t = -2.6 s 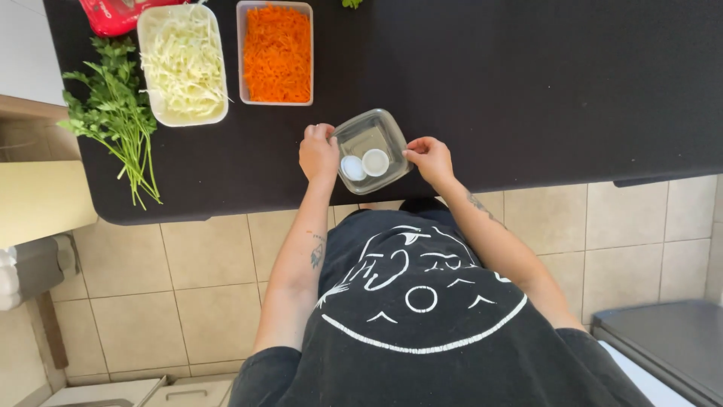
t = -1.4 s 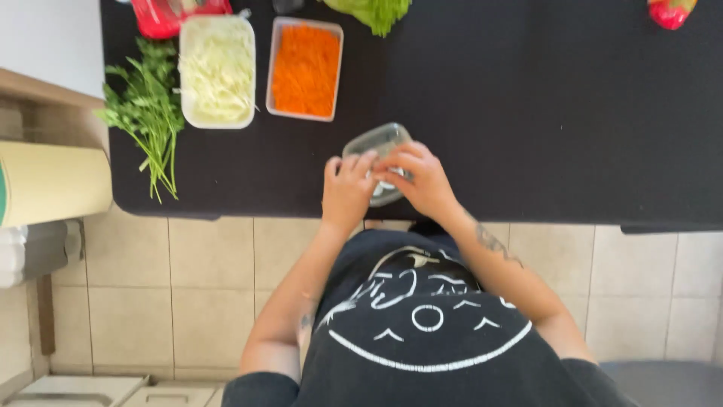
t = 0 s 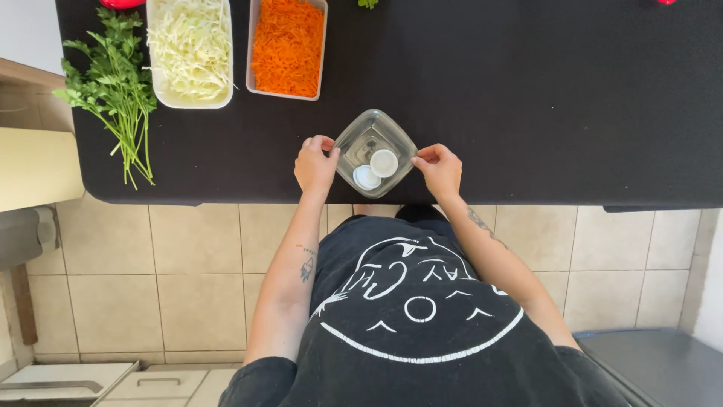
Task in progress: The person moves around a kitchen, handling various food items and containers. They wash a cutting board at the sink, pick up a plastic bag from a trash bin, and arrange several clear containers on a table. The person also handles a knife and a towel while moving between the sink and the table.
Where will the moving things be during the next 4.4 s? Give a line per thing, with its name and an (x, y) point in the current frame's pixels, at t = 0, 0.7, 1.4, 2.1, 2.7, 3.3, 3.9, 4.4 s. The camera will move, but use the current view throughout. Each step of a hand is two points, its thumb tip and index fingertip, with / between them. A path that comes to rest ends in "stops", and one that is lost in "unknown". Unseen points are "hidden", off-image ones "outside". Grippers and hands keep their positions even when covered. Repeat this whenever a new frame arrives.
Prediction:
clear square plastic container: (374, 153) (372, 145) (387, 108) (480, 57) (483, 53) (483, 53) (536, 97) (471, 119)
clear square plastic container: hidden hidden hidden (423, 95) (426, 108) (446, 150) stops
clear square plastic container: hidden hidden (383, 153) (396, 119) (351, 135) (366, 136) stops
small white cups with lids: (376, 170) (370, 166) (391, 122) (471, 64) (482, 48) (482, 48) (528, 91) (464, 138)
left hand: (338, 151)/(332, 147) (338, 136)/(330, 134) (347, 143)/(337, 132) (354, 125)/(344, 125) (312, 144)/(305, 127) (327, 137)/(310, 118) (312, 170)/(302, 159) (432, 142)/(464, 101)
right hand: (413, 161)/(420, 154) (410, 158)/(411, 145) (423, 134)/(426, 117) (485, 91)/(492, 97) (444, 134)/(449, 135) (489, 114)/(491, 119) (542, 135)/(552, 136) (490, 154)/(497, 152)

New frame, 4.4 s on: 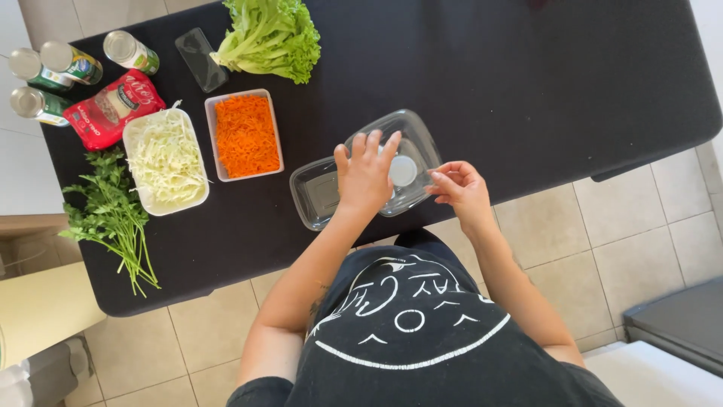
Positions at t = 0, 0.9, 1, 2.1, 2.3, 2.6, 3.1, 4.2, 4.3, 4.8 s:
clear square plastic container: (398, 153) (363, 163) (365, 161) (378, 156) (379, 165) (383, 169) (384, 176) (378, 178) (378, 178) (422, 165)
small white cups with lids: (400, 170) (388, 186) (389, 187) (368, 183) (360, 183) (387, 209) (369, 190) (378, 191) (378, 191) (383, 157)
left hand: (383, 178)/(396, 137) (372, 181)/(380, 170) (374, 180)/(382, 170) (352, 200)/(375, 177) (354, 200)/(363, 203) (379, 212)/(382, 203) (355, 170)/(369, 154) (375, 218)/(389, 192) (375, 217)/(389, 193) (384, 180)/(398, 147)
right hand: (433, 174)/(440, 170) (410, 185)/(417, 180) (410, 186)/(418, 181) (420, 176)/(428, 175) (421, 180)/(429, 177) (424, 185)/(431, 183) (421, 189)/(427, 186) (419, 194)/(426, 192) (419, 194)/(426, 192) (459, 180)/(465, 179)

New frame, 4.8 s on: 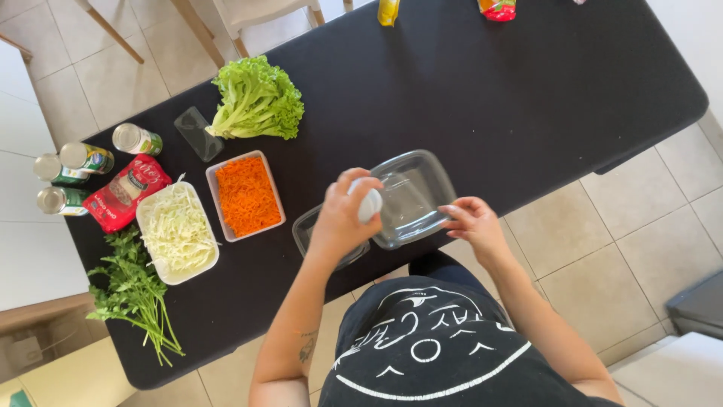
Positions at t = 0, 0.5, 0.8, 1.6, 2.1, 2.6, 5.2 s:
clear square plastic container: (411, 197) (471, 184) (462, 173) stops
clear square plastic container: (312, 233) (312, 233) (312, 233) (312, 233) (330, 240) (330, 231) (330, 231)
small white cups with lids: (367, 201) (346, 130) (349, 115) (343, 114) stops
left hand: (373, 221)/(380, 190) (355, 134)/(347, 111) (356, 120)/(355, 97) (271, 243)/(272, 246) (311, 273)/(308, 271) (314, 262)/(303, 257) unknown
right hand: (447, 207)/(455, 204) (505, 191)/(510, 192) (502, 172)/(501, 173) (451, 231)/(452, 233) (414, 229)/(415, 235) (463, 224)/(463, 230) (465, 319)/(473, 322)

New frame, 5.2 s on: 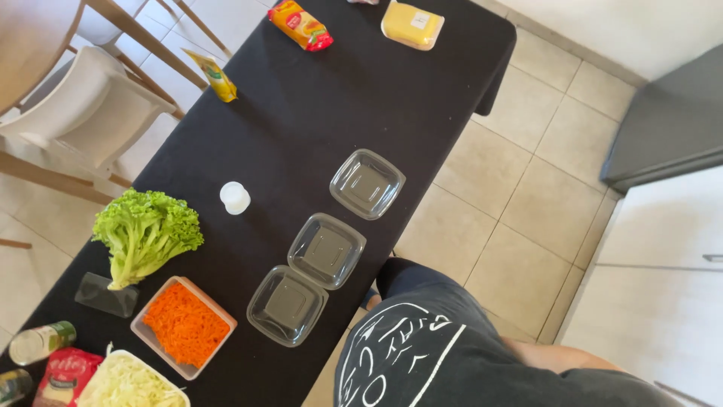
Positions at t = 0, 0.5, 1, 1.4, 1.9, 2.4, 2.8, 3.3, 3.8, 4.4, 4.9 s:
right hand: (457, 303)/(466, 300) (481, 295)/(481, 304) (567, 265)/(553, 277) (633, 257)/(613, 258) (673, 246)/(640, 252) outside outside outside outside (699, 395)/(675, 400) outside

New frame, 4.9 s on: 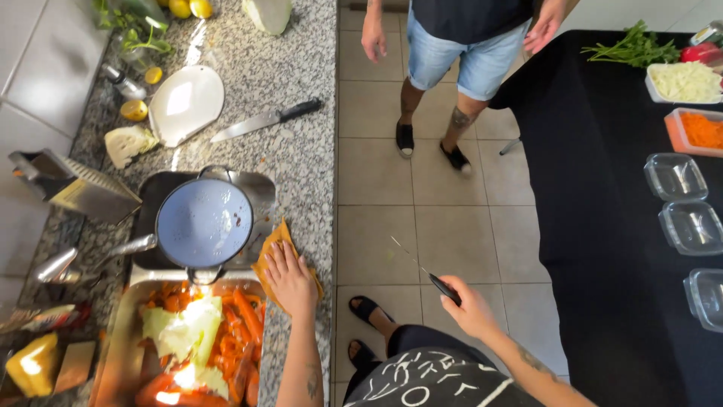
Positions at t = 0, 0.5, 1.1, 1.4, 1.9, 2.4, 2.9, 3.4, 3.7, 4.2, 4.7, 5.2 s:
orange cloth: (282, 260) (265, 400) (283, 362) (286, 359) (280, 377) (290, 386) (284, 371) (293, 394) outside (307, 356) stops
small black-handled knife: (429, 275) (393, 310) (393, 328) (396, 327) (396, 330) (385, 326) (367, 305) (322, 316) (310, 306) (314, 222) (226, 210) (193, 257)
chrome faucet: (127, 248) (127, 248) (127, 248) (127, 248) (127, 248) (127, 248) (127, 248) (129, 246) (130, 245) (133, 243) (154, 264) (97, 276)
left hand: (302, 258)/(284, 243) (245, 385)/(246, 383) (322, 361)/(295, 337) (306, 366)/(308, 342) (306, 347)/(302, 340) (288, 367)/(282, 359) (265, 398)/(262, 388) outside (314, 370)/(283, 350) (155, 268)/(123, 259) (76, 273)/(52, 267) (138, 291)/(153, 279)
right hand: (444, 299)/(439, 283) (413, 331)/(404, 314) (408, 350)/(404, 332) (411, 349)/(406, 335) (413, 351)/(405, 337) (405, 346)/(397, 333) (388, 320)/(381, 315) (340, 320)/(336, 324) (328, 309)/(324, 312) (335, 226)/(331, 219) (239, 196)/(237, 199) (198, 242)/(196, 246)

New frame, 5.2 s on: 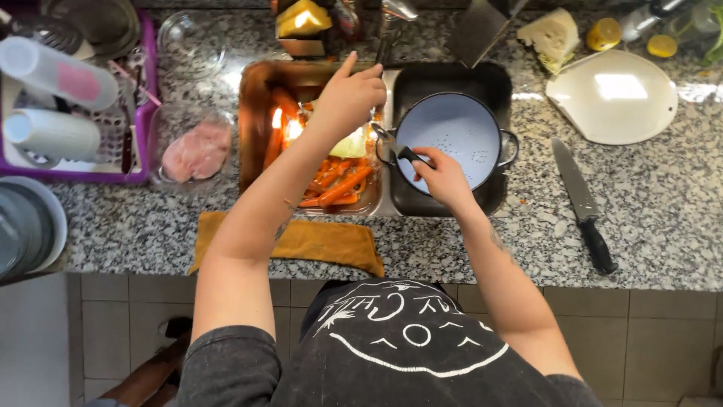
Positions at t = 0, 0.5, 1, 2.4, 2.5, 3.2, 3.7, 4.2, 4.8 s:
small black-handled knife: (400, 150) (354, 136) (370, 176) (535, 185) stops
chrome faucet: (382, 57) (362, 67) hidden (356, 81) stops
clear container of raw chicken: (193, 148) (193, 148) (193, 148) (193, 148) (193, 148) (172, 146) (139, 165) (171, 160) (131, 190)
left hand: (365, 100)/(377, 111) (346, 108)/(368, 101) (401, 45)/(414, 4) (277, 247)/(278, 243) (255, 240)/(256, 236) (167, 171)/(171, 179) (155, 190)/(144, 196) (159, 196)/(161, 196) (181, 218)/(181, 208)
right hand: (416, 162)/(412, 151) (365, 146)/(353, 130) (384, 191)/(381, 178) (469, 202)/(474, 189) (442, 201)/(445, 187) (259, 234)/(258, 221) (254, 255)/(255, 244) (286, 285)/(288, 273) (284, 295)/(286, 283)

